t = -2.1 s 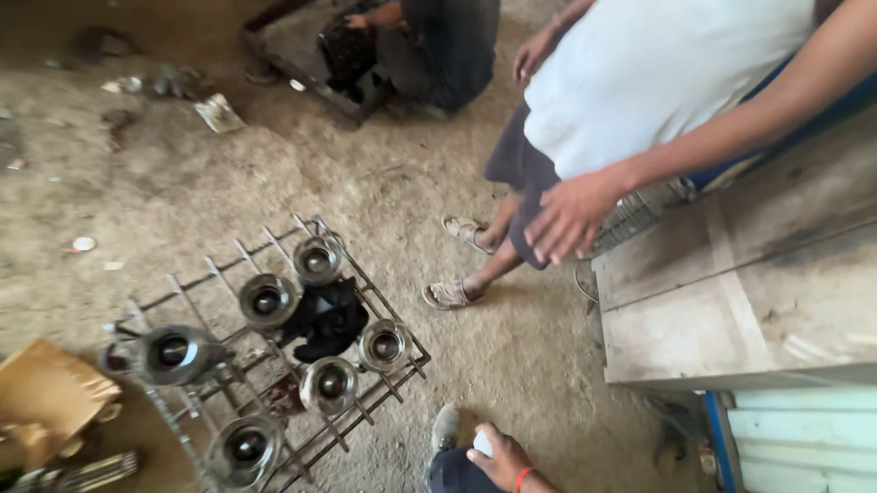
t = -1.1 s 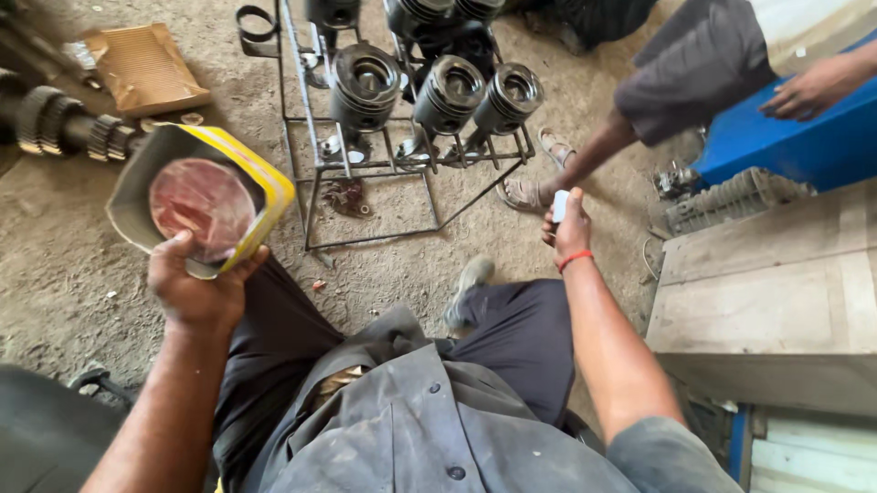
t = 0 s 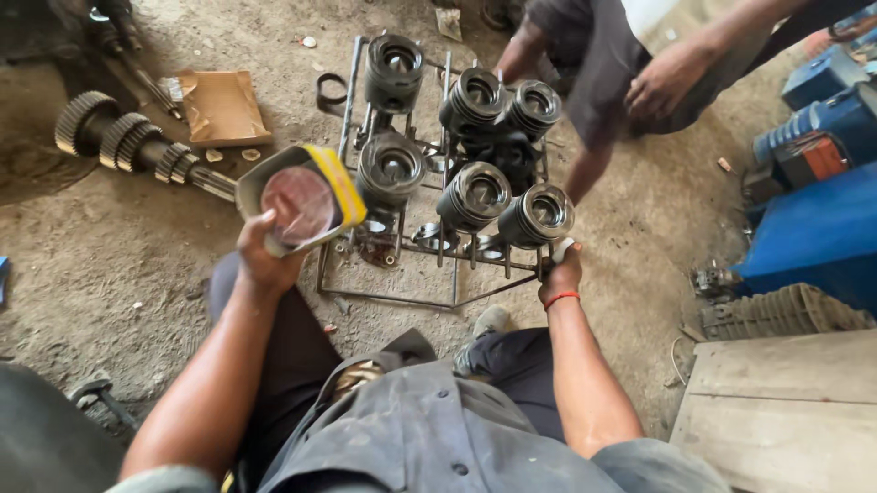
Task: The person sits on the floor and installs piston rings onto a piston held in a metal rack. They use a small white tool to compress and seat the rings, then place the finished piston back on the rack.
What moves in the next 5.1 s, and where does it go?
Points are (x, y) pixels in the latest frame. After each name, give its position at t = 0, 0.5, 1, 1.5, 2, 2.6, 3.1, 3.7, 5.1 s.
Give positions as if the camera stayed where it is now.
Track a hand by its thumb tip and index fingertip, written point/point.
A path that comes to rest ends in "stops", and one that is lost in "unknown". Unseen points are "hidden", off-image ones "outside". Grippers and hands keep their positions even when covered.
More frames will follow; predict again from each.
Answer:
yellow cardboard box: (300, 200) (292, 187) (287, 246) (276, 267) (267, 304) (254, 331) (341, 142) (415, 133) (406, 183)
pink plastic bag of piston rings: (297, 204) (291, 195) (287, 253) (282, 276) (264, 314) (247, 339) (349, 152) (420, 137) (401, 182)
small white plastic tool: (562, 249) (544, 304) (558, 303) (591, 286) (604, 304) (589, 311) (577, 317) (581, 316) (572, 310)
metal rack loaded with pistons: (441, 171) (439, 197) (443, 208) (434, 208) stops
left hand: (264, 216)/(281, 185) (264, 206)/(291, 187) (263, 272)/(291, 246) (258, 297)/(275, 257) (229, 332)/(252, 295) (213, 346)/(236, 306) (299, 153)/(307, 154) (394, 124)/(386, 122) (385, 275)/(395, 196)
right hand: (584, 236)/(559, 236) (561, 292)/(540, 290) (577, 293)/(553, 288) (592, 284)/(590, 279) (603, 305)/(602, 294) (562, 315)/(570, 298) (576, 320)/(580, 306) (578, 320)/(585, 306) (570, 315)/(576, 301)

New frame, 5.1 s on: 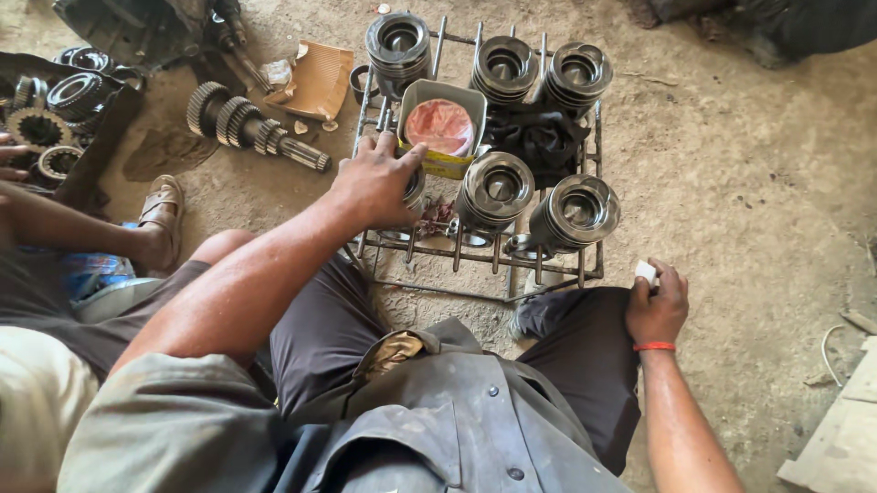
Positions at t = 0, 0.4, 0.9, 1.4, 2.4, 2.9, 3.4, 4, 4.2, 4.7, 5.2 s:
small white plastic tool: (645, 273) (644, 274) (648, 272) (647, 271) (544, 303) (496, 291) (479, 286) (473, 299) (479, 297) (472, 261) (482, 256)
left hand: (412, 224)/(421, 144) (427, 203)/(417, 135) (471, 139)/(463, 134) (449, 147)/(449, 142) (495, 302)/(499, 297) (482, 299)/(484, 289) (464, 298)/(472, 277) (459, 299)/(458, 292) (459, 307)/(452, 308) (462, 305)/(456, 297) (468, 302)/(461, 251)
right hand: (643, 278)/(651, 262) (642, 278)/(650, 263) (645, 277)/(656, 262) (643, 275)/(653, 260) (548, 296)/(555, 278) (505, 301)/(512, 278) (489, 306)/(495, 279) (485, 303)/(482, 292) (489, 308)/(493, 289) (484, 273)/(481, 245) (494, 270)/(498, 248)

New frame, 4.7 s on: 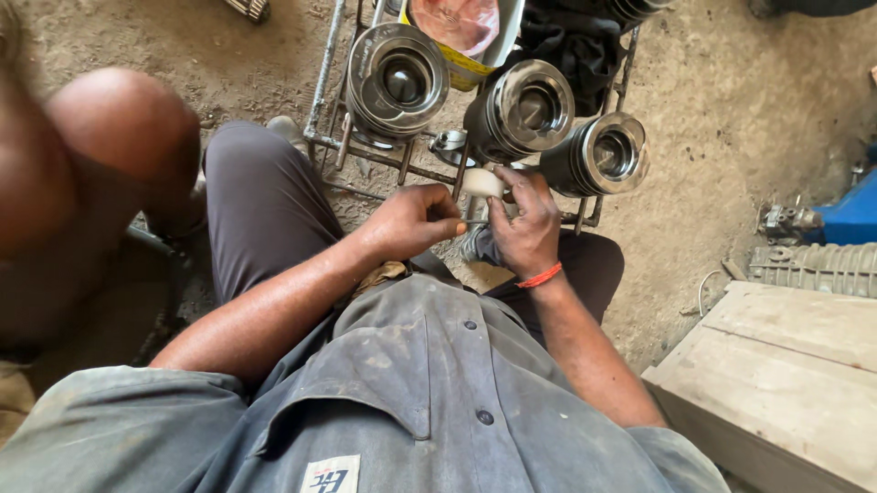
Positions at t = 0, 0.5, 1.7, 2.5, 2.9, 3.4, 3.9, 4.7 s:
left hand: (461, 229)/(451, 219) (467, 228)/(461, 167) (461, 194)/(462, 206) (461, 195)/(464, 202) (464, 191)/(469, 194) (461, 184)/(465, 193) (461, 192)/(466, 200) (453, 198)/(459, 205)
right hand: (493, 199)/(498, 168) (497, 194)/(508, 172) (483, 207)/(491, 176) (475, 209)/(481, 174) (476, 199)/(482, 170) (476, 204)/(485, 170) (478, 202)/(483, 172) (475, 214)/(483, 178)

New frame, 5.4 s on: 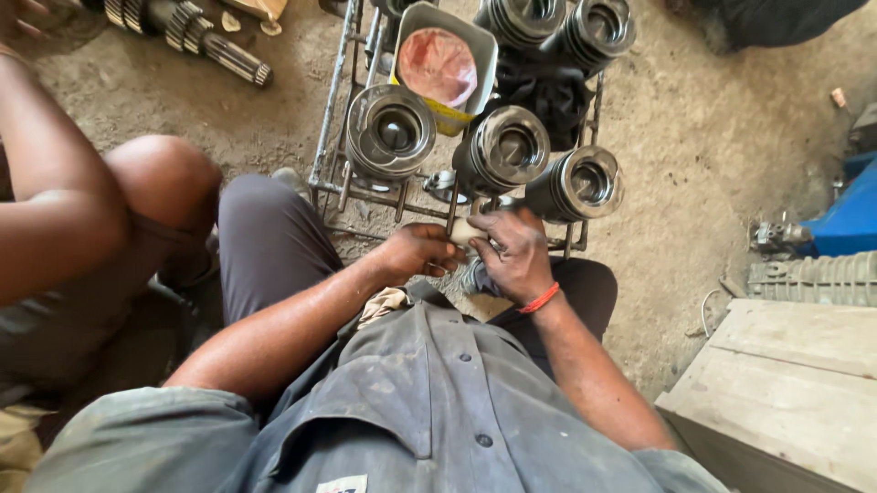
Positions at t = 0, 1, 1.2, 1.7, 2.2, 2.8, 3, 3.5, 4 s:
left hand: (450, 247)/(459, 247) (460, 247)/(456, 255) (461, 245)/(456, 251) (450, 246)/(449, 248) (448, 239)/(446, 253) (446, 247)/(448, 248) (446, 249)/(448, 247) (444, 245)/(445, 243) (451, 264)/(444, 267)
right hand: (471, 242)/(472, 220) (470, 253)/(480, 236) (470, 249)/(481, 235) (470, 250)/(475, 238) (452, 261)/(468, 232) (464, 242)/(473, 218) (463, 245)/(472, 223) (461, 250)/(469, 224) (475, 257)/(484, 239)

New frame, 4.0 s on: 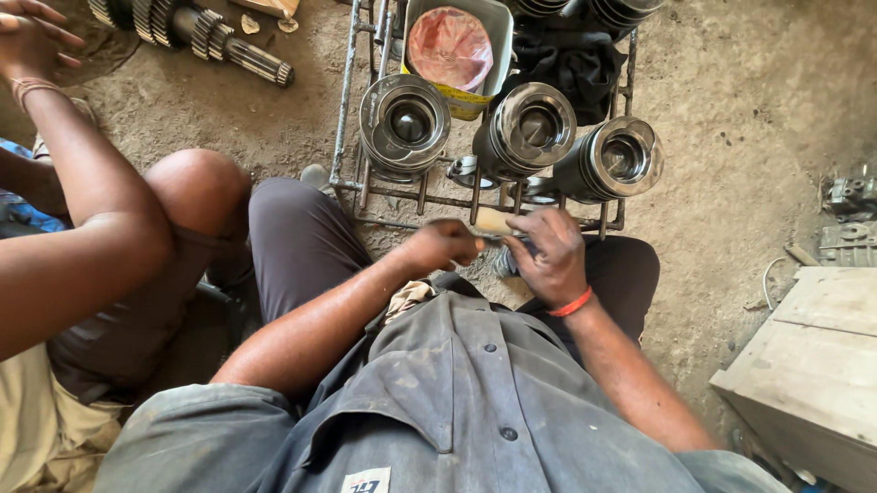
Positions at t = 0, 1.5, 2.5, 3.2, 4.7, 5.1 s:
pink plastic bag of piston rings: (449, 49) (449, 49) (464, 38) (454, 26) (555, 241) (564, 291)
left hand: (480, 247)/(473, 250) (402, 219)/(409, 235) (405, 211)/(413, 222) (391, 206)/(400, 216) (530, 312)/(502, 122) (491, 364)/(517, 186)
right hand: (503, 240)/(512, 220) (494, 28)/(503, 22) (512, 38)/(516, 29) (437, 68)/(458, 60) (581, 275)/(519, 246) (613, 333)/(500, 237)

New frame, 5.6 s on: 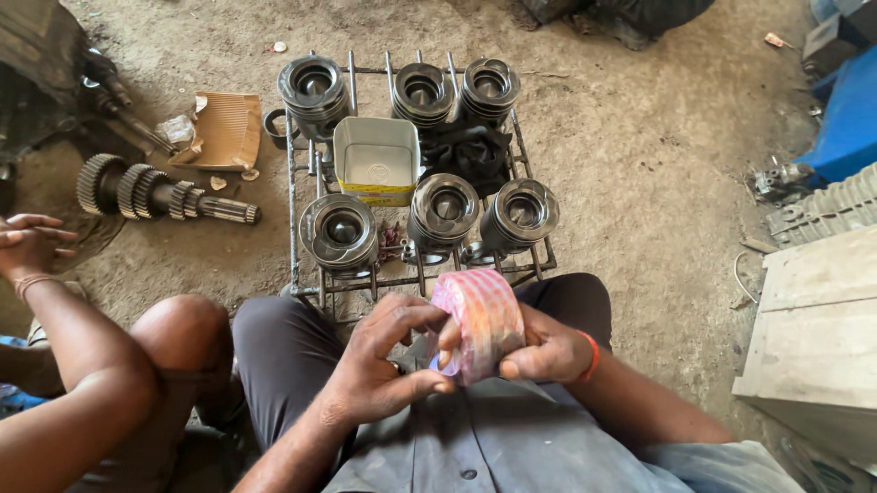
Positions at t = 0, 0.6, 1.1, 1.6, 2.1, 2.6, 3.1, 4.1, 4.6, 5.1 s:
pink plastic bag of piston rings: (477, 325) (462, 330) (442, 333) (451, 333) (440, 338) (458, 339) (458, 311) (418, 346) (409, 343) (396, 345)
left hand: (450, 392)/(442, 312) (428, 358)/(416, 338) (401, 332)/(383, 332) (429, 344)/(413, 338) (405, 348)/(407, 324) (414, 376)/(432, 351) (395, 334)/(403, 320) (366, 343)/(389, 324) (357, 374)/(413, 329) (350, 352)/(413, 306)
right hand: (508, 371)/(443, 328) (502, 348)/(440, 306) (514, 397)/(420, 303) (525, 353)/(434, 312) (485, 357)/(432, 322) (505, 353)/(452, 322) (490, 364)/(470, 341) (450, 406)/(440, 393) (450, 406)/(431, 382) (455, 388)/(445, 362)

